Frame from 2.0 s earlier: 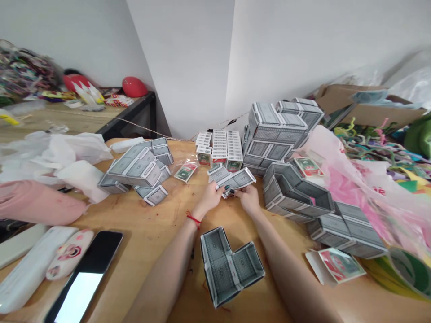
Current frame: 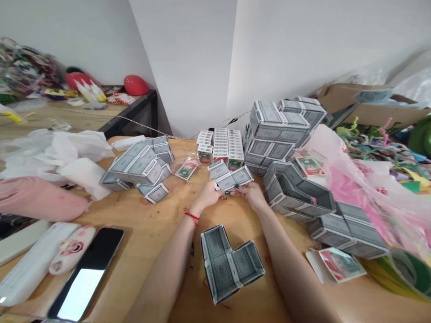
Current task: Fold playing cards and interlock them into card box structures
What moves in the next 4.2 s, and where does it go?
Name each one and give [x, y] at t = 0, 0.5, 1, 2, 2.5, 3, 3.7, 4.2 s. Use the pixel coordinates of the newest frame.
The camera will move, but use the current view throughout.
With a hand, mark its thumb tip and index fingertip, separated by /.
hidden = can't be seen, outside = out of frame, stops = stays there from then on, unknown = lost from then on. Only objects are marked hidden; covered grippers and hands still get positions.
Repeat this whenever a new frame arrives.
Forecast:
interlocked folded playing card piece: [230, 176] [229, 176] [232, 175] [229, 175] [229, 175] [207, 175] [203, 175] [203, 174]
left hand: [226, 192]/[228, 185] [227, 188]/[226, 181] [225, 188]/[226, 179] [225, 184]/[227, 181] [226, 186]/[224, 175] [200, 172]/[205, 164] [198, 174]/[201, 169] [196, 173]/[199, 168]
right hand: [235, 187]/[235, 185] [232, 187]/[232, 186] [234, 186]/[234, 183] [238, 182]/[238, 183] [234, 188]/[234, 183] [237, 188]/[234, 184] [230, 191]/[221, 184] [236, 189]/[231, 188]

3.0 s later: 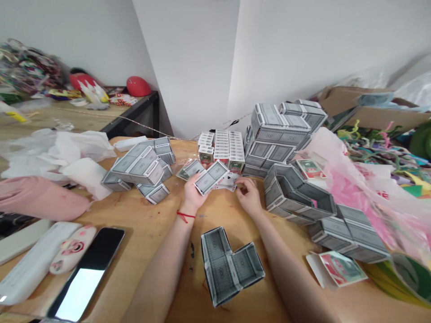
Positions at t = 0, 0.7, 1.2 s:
right hand: [237, 190]/[234, 185] [230, 193]/[222, 186] [236, 190]/[231, 189]

